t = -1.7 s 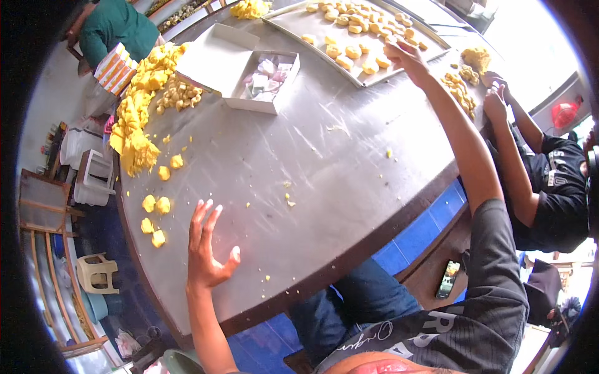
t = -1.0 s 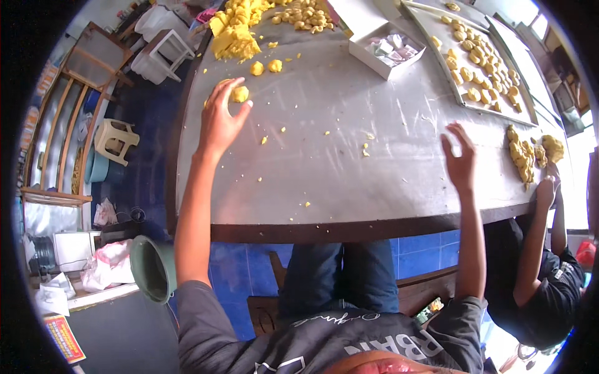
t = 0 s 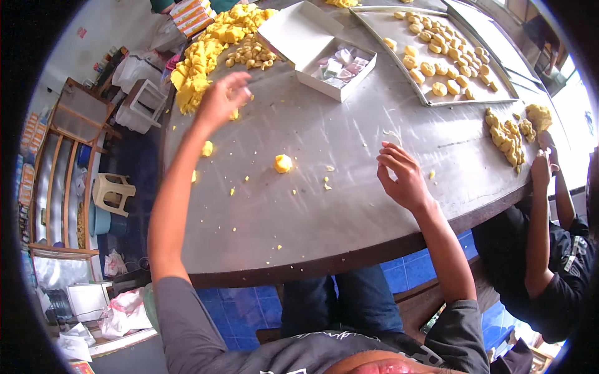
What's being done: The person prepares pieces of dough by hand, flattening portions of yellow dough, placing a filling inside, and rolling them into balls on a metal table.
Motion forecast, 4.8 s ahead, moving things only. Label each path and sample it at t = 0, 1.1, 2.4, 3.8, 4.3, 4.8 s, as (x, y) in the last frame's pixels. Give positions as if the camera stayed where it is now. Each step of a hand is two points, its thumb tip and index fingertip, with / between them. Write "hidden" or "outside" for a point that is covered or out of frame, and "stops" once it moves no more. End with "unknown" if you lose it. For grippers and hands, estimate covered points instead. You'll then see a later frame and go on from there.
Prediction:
pale dough piece: hidden (353, 158) (356, 176) (369, 168) stops
left hand: (250, 93)/(249, 78) (348, 157)/(351, 148) (350, 183)/(356, 173) (284, 213)/(293, 202) (283, 213)/(293, 200) (281, 210)/(290, 197)
right hand: (383, 166)/(380, 162) (413, 144)/(413, 137) (418, 139)/(419, 138) (346, 140)/(363, 104) (336, 128)/(354, 95) (353, 146)/(374, 114)

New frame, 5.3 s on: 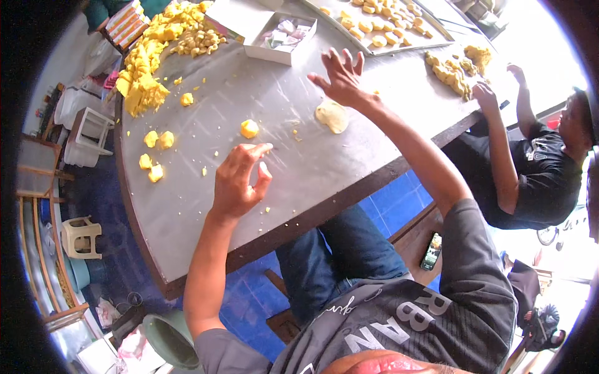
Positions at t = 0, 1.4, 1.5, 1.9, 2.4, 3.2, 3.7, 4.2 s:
left hand: (260, 168)/(266, 147) (257, 162)/(264, 141) (252, 160)/(259, 139) (250, 160)/(256, 141) (252, 159)/(257, 142) (248, 160)/(253, 140) (255, 160)/(261, 144) (254, 160)/(260, 145)
right hand: (306, 79)/(323, 53) (290, 94)/(299, 61) (290, 91)/(301, 61) (276, 89)/(283, 58) (291, 102)/(294, 68) (319, 93)/(317, 81) (330, 105)/(328, 105) (332, 107)/(329, 105)

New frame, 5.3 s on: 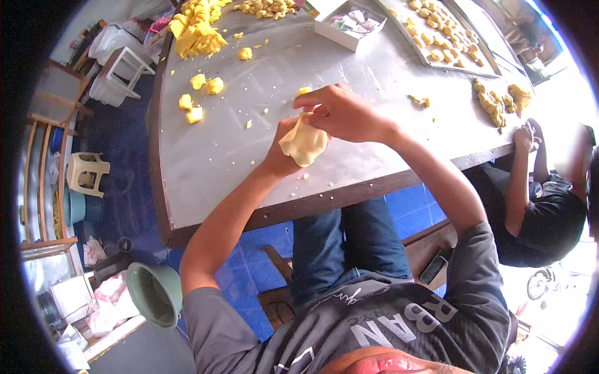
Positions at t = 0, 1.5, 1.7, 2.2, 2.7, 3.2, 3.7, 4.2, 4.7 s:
yellow filling ball: (304, 92) (288, 133) (288, 132) (288, 135) (289, 138) (293, 139) (292, 136) (245, 103) (268, 114)
pale dough piece: (304, 141) (283, 133) (283, 133) (285, 135) (285, 141) (291, 137) (288, 136) (242, 112) (267, 120)
left hand: (326, 143)/(326, 133) (309, 135)/(305, 131) (309, 136)/(305, 131) (309, 142)/(304, 128) (317, 142)/(314, 125) (311, 150)/(304, 126) (314, 146)/(312, 128) (264, 94)/(269, 105) (297, 118)/(289, 117)
right hand: (302, 121)/(293, 113) (284, 132)/(296, 101) (285, 136)/(296, 98) (284, 136)/(287, 107) (293, 133)/(287, 127) (292, 134)/(292, 98) (292, 153)/(295, 95) (317, 105)/(317, 86) (316, 118)/(318, 88)

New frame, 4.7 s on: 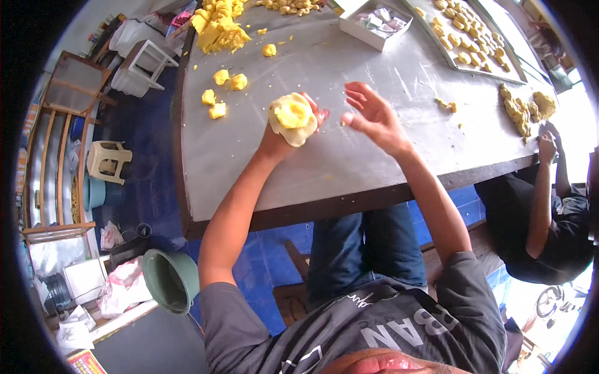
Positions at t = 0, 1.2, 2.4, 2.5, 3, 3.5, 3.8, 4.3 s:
yellow filling ball: (293, 114) (313, 130) (318, 135) (316, 138) (311, 136) (312, 141) (310, 131) (310, 126)
pale dough piece: (292, 120) (307, 133) (311, 139) (309, 140) (307, 140) (307, 144) (307, 137) (308, 131)
left hand: (322, 119)/(314, 118) (332, 143)/(330, 131) (337, 142)/(330, 130) (337, 141)/(330, 128) (336, 137)/(325, 133) (336, 130)/(322, 125) (338, 127)/(321, 124) (333, 129)/(322, 126)
right hand: (341, 121)/(344, 90) (304, 144)/(311, 94) (315, 158)/(315, 122) (314, 150)/(314, 122) (326, 148)/(331, 127) (314, 136)/(321, 132) (327, 137)/(331, 126) (326, 159)/(316, 146)

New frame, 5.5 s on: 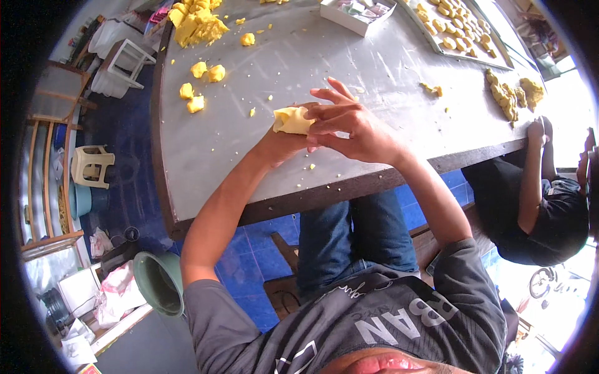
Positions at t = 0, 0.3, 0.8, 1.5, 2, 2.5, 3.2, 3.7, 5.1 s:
pale dough piece: (294, 121) (297, 126) (301, 139) (299, 123) (304, 140) (307, 139) (309, 143) (314, 126) (319, 114)
left hand: (325, 140)/(330, 117) (326, 150)/(326, 129) (338, 169)/(324, 154) (330, 134)/(324, 122) (333, 161)/(331, 133) (331, 163)/(335, 140) (329, 173)/(337, 132) (333, 131)/(318, 113) (331, 124)/(331, 90)
right hand: (317, 151)/(307, 132) (318, 154)/(307, 138) (317, 142)/(305, 112) (328, 119)/(327, 111) (300, 141)/(291, 127) (327, 164)/(313, 136) (322, 164)/(314, 151) (306, 135)/(313, 122) (326, 138)/(326, 119)

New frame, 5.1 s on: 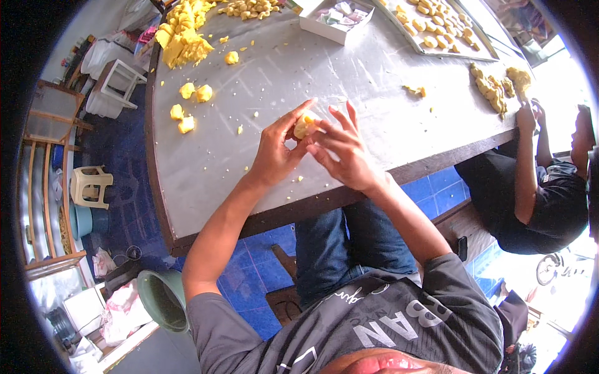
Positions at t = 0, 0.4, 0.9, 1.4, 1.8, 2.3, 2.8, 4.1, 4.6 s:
pale dough piece: (303, 126) (307, 133) (306, 128) (303, 127) (308, 123) (308, 134) hidden (319, 157) (321, 159)
left hand: (316, 136)/(313, 102) (320, 140)/(317, 108) (320, 137)/(317, 106) (315, 139)/(312, 102) (315, 135)/(307, 94) (309, 150)/(305, 100) (319, 152)/(321, 138) (330, 165)/(333, 148) (331, 158)/(336, 140)
right hand: (312, 149)/(310, 131) (321, 132)/(308, 123) (318, 147)/(314, 133) (306, 149)/(308, 135) (303, 136)/(315, 104) (321, 155)/(315, 118) (350, 103)/(348, 95) stops

